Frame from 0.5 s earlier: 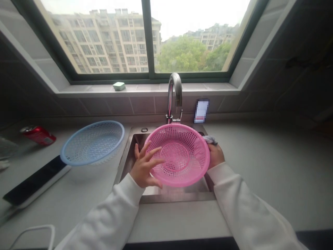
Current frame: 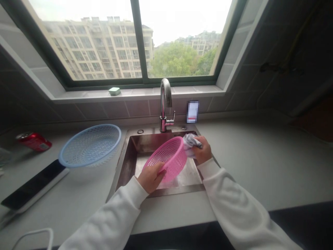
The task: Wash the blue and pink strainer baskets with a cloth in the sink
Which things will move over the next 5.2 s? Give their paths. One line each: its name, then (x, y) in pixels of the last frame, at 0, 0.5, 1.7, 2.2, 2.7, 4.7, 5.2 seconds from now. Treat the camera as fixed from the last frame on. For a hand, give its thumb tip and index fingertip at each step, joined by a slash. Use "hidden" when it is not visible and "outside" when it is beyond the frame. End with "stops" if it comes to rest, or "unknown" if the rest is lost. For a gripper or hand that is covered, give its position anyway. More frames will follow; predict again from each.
pink strainer basket: (166, 160) (168, 167) (163, 152) (157, 142) hidden (176, 160) (175, 150)
white and gray striped cloth: (191, 144) (177, 150) (195, 145) (190, 154) (157, 173) hidden (210, 141)
left hand: (166, 171)/(169, 170) (164, 163)/(164, 165) (137, 152)/(142, 151) (133, 146)/(142, 137) unknown
right hand: (190, 145)/(189, 142) (175, 154)/(173, 150) (192, 138)/(193, 138) (188, 155)/(189, 153) (157, 173)/(156, 172) unknown

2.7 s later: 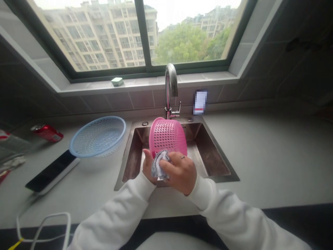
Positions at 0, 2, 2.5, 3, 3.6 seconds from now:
pink strainer basket: hidden (182, 152) (180, 143) (176, 144) (184, 149)
white and gray striped cloth: (161, 165) hidden (219, 134) (189, 137) (188, 142)

